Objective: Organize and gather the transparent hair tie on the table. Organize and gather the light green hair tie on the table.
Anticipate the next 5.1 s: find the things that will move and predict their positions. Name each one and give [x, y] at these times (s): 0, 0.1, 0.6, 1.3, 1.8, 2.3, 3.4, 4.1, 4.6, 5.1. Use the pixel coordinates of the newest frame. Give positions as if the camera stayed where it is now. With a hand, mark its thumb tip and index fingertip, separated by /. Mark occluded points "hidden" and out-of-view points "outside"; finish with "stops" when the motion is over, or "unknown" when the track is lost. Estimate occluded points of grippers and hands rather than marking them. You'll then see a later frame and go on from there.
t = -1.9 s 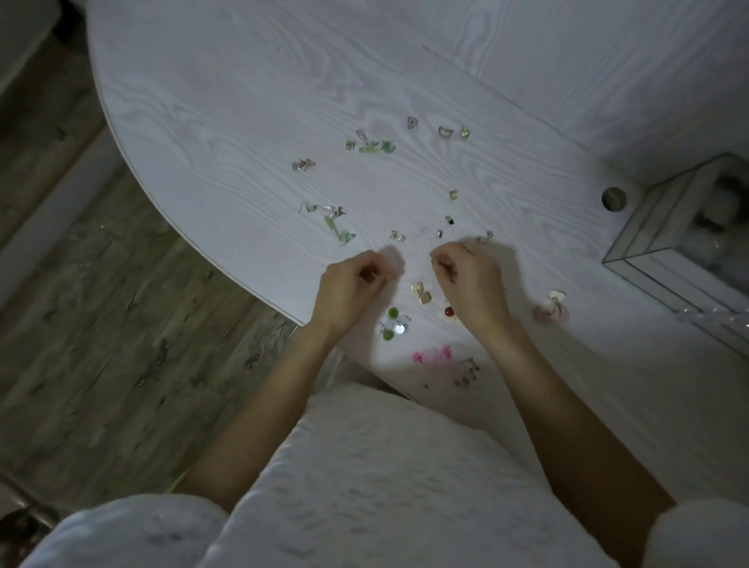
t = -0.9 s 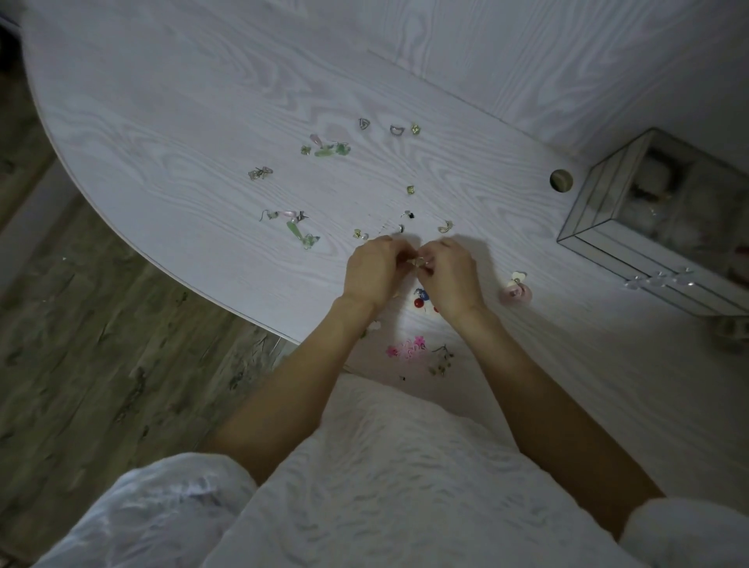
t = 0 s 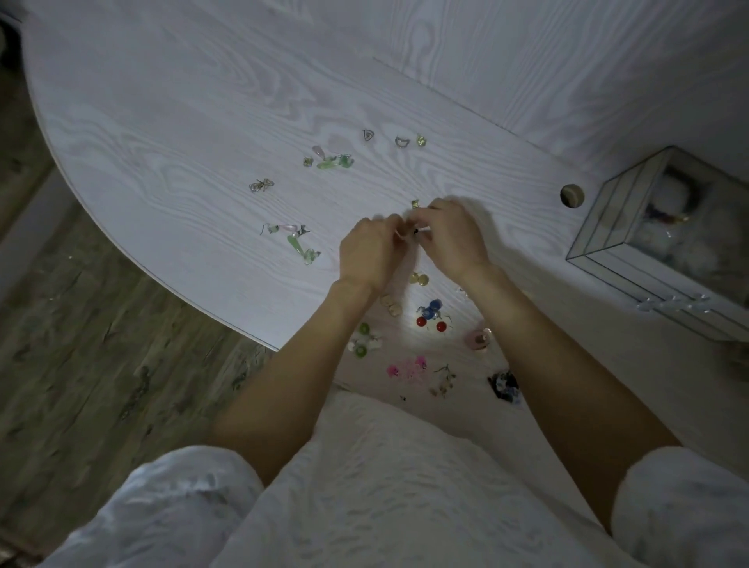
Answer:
pale pink hook earring: [288, 228] [288, 228] [288, 228] [288, 228] [288, 228] [322, 231] [320, 227] [358, 209] [374, 229] [351, 298]
pale pink hook earring: [317, 151] [317, 151] [317, 151] [317, 151] [317, 151] [317, 151] [317, 151] [321, 186] [325, 215] [334, 261]
dark moon earring: [399, 240] [399, 239] [397, 237] [391, 237] hidden hidden hidden hidden hidden [383, 232]
silver bow earring: [301, 230] [301, 230] [301, 230] [301, 230] [301, 230] [325, 240] hidden [353, 233] stops
left hand: [404, 231]/[400, 230] [402, 231]/[402, 233] [390, 238]/[394, 234] [365, 233]/[367, 226] [280, 250]/[272, 220] [304, 250]/[308, 228] [299, 258]/[307, 241] [319, 152]/[319, 153] [326, 228]/[321, 228] [330, 298]/[327, 298]
right hand: [419, 231]/[408, 222] [421, 232]/[414, 225] [424, 238]/[425, 227] [397, 241]/[390, 232] [383, 239]/[385, 239] [376, 230]/[366, 222] [324, 222]/[322, 218] [362, 206]/[360, 206] [373, 227]/[372, 226] [357, 294]/[353, 290]

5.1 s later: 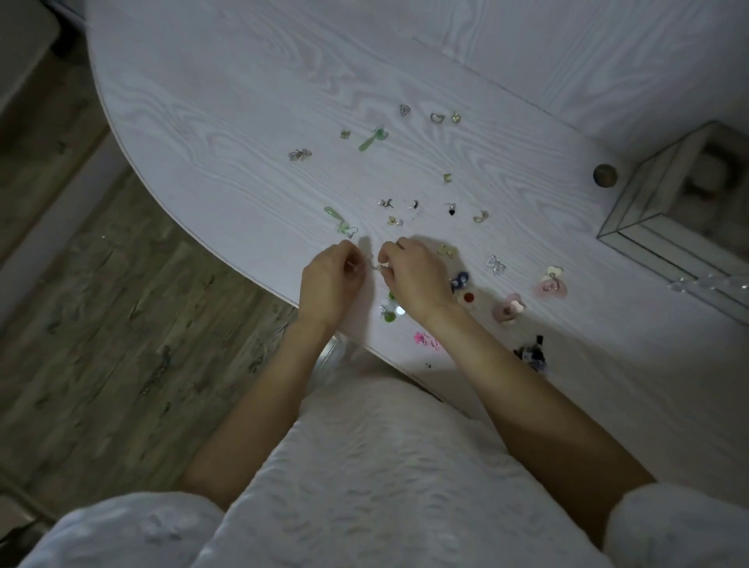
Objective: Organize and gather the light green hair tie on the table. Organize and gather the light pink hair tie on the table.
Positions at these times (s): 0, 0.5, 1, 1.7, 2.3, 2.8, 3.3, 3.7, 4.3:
pale pink hook earring: [368, 227] [372, 269] stops
light green drop earring: [338, 220] [338, 220] [338, 220] [347, 224] [359, 196] [413, 274] [464, 348] [502, 404] [507, 400]
light green drop earring: [373, 139] [373, 139] [373, 139] [373, 139] [390, 156] [529, 327] [513, 370] [501, 400] [507, 393]
left hand: [361, 264]/[358, 264] [368, 274]/[368, 263] [366, 277]/[371, 256] [335, 220]/[345, 210] [351, 202]/[347, 206] [503, 333]/[504, 332] [498, 397]/[504, 388] [480, 396]/[502, 386] [490, 393]/[492, 386]
right hand: [388, 262]/[384, 259] [384, 272]/[384, 256] [391, 270]/[387, 251] [380, 149]/[369, 131] [396, 150]/[401, 154] [536, 327]/[537, 326] [510, 394]/[517, 387] [514, 419]/[518, 382] [503, 409]/[516, 379]

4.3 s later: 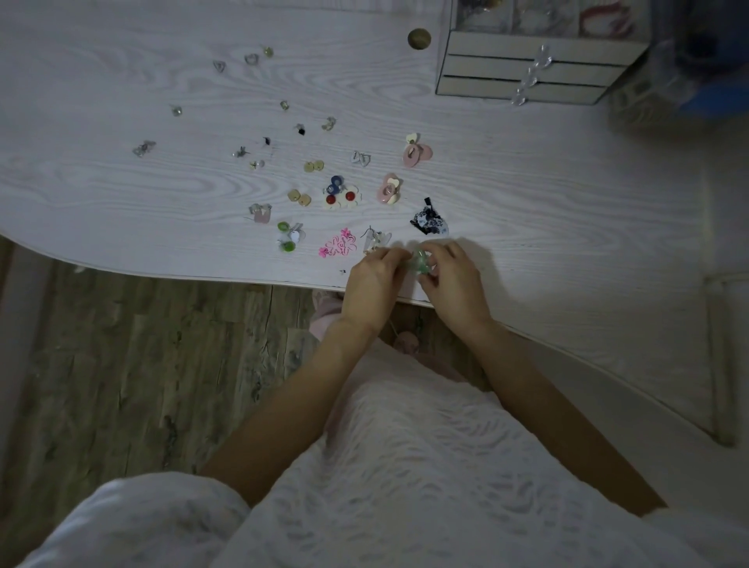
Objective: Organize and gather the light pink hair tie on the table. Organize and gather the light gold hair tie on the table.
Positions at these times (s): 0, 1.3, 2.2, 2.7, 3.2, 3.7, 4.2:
light green drop earring: [418, 262] hidden hidden hidden hidden hidden [403, 256]
square gold stud earring: [140, 150] [140, 150] [195, 147] [186, 144] [183, 156] hidden hidden
silver heart earring: [150, 145] [150, 145] [199, 142] [199, 138] [204, 130] [226, 121] [226, 121]
left hand: [404, 266]/[404, 259] [152, 169]/[130, 144] [200, 150]/[179, 135] [178, 148]/[180, 127] [181, 158]/[177, 143] [191, 151]/[194, 148] [191, 151]/[190, 144]
right hand: [423, 274]/[422, 243] [285, 110]/[280, 100] [265, 115]/[254, 112] [252, 116]/[243, 111] [205, 125]/[204, 121] [237, 108]/[229, 105] [192, 98]/[177, 89]

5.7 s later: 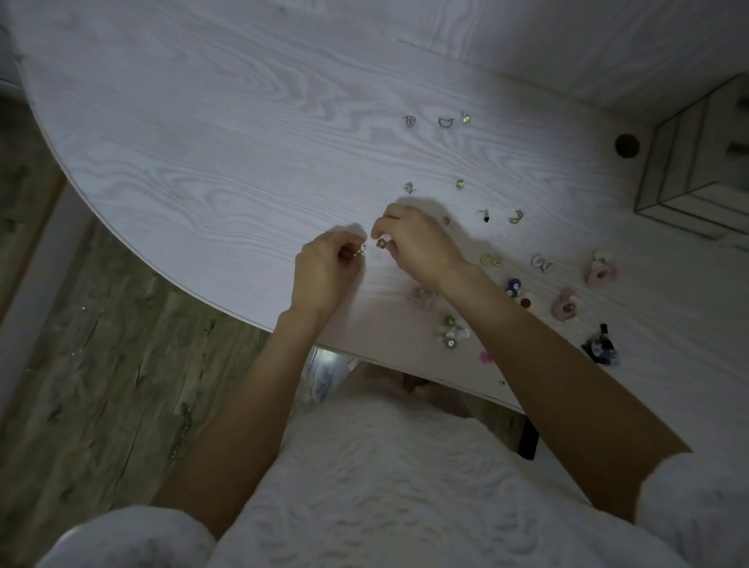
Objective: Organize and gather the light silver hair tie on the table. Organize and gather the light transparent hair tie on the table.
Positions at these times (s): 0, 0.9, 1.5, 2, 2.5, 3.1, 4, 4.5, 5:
square gold stud earring: [359, 249] [400, 281] stops
silver heart earring: [408, 187] [408, 187] [408, 187] [408, 187] hidden hidden [369, 250] [376, 251] [384, 252]
square gold stud earring: [382, 242] [401, 278] stops
silver heart earring: [410, 121] [410, 121] [410, 121] [401, 146] [403, 145] [403, 145] [380, 249] [385, 250] [390, 251]
gold crescent earring: [445, 122] [445, 122] [446, 121] [447, 168] [445, 173] [450, 169] [458, 162] stops
left hand: [354, 257]/[363, 243] [387, 263]/[390, 254] [410, 127]/[412, 105] [399, 163]/[408, 139] [407, 194]/[410, 189] [400, 188]/[393, 184] [364, 252]/[367, 248] [388, 255]/[391, 249] [389, 252]/[393, 245]
right hand: [398, 236]/[377, 234] [428, 244]/[418, 236] [458, 125]/[443, 111] [453, 167]/[447, 166] [445, 175]/[444, 173] [417, 149]/[404, 137] [386, 249]/[384, 249] [405, 253]/[400, 245] [407, 251]/[403, 244]

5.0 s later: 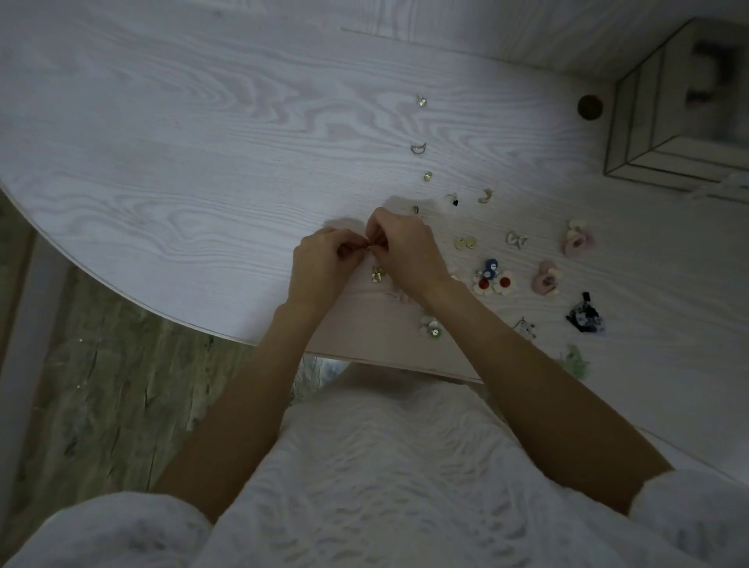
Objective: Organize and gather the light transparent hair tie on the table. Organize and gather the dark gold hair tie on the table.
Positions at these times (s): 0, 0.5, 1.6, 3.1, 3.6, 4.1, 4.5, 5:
gold crescent earring: [418, 148] [418, 148] [408, 154] [410, 157] [410, 157] [410, 157] [439, 147] [493, 193]
black and gold heart earring: [421, 101] [421, 101] [457, 158] [446, 214] stops
gold crescent earring: [485, 197] hidden hidden [487, 200] [475, 192] [484, 195] [492, 197] [501, 200]
left hand: [361, 249]/[364, 241] [368, 177]/[367, 171] [404, 167]/[407, 151] [446, 206]/[448, 193] [389, 221]/[387, 193] [386, 201]/[385, 179] [426, 150]/[432, 149] [489, 188]/[481, 186]
right hand: [380, 246]/[374, 239] [457, 157]/[442, 144] [458, 162]/[455, 152] [495, 206]/[490, 194] [478, 189]/[479, 179] [467, 178]/[463, 170] [489, 178]/[487, 173] [506, 207]/[502, 187]

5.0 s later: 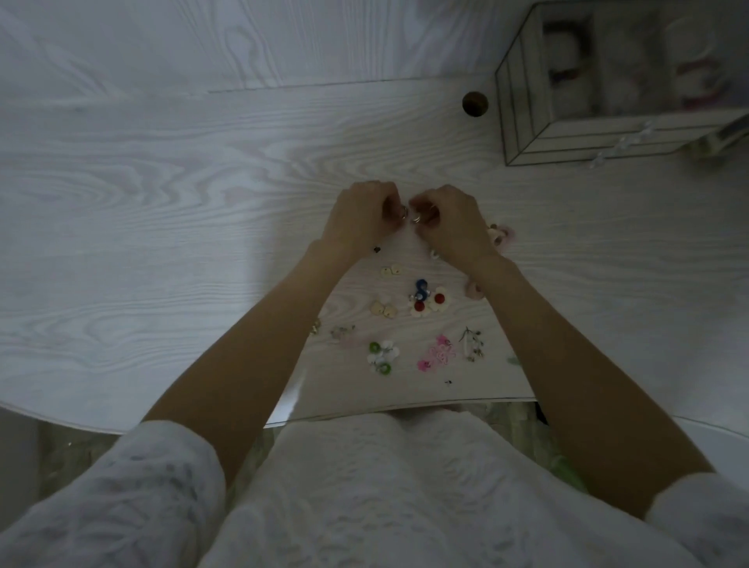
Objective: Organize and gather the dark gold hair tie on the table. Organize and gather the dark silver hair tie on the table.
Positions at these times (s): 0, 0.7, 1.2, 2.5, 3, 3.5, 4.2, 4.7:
gold crescent earring: [415, 218] [405, 226] [403, 218] hidden hidden [401, 222] hidden hidden
small gold stud earring: [334, 217] [334, 217] [334, 217] [395, 238] [360, 198] [360, 194] [363, 202] [363, 204]
dark moon earring: [333, 251] [333, 251] [333, 251] [333, 251] [338, 229] [343, 207] [353, 205] [353, 205]
left hand: [399, 211]/[391, 210] [300, 223]/[308, 216] [303, 277]/[299, 252] [325, 296]/[314, 281] [320, 241]/[327, 234] [338, 205]/[336, 203] [324, 224]/[335, 205] [354, 257]/[362, 245]
right hand: [422, 224]/[414, 205] [415, 238]/[406, 214] [394, 218]/[395, 203] [393, 240]/[389, 233] [361, 202]/[358, 195] [367, 200]/[353, 186] [371, 205]/[356, 188] [385, 243]/[366, 229]

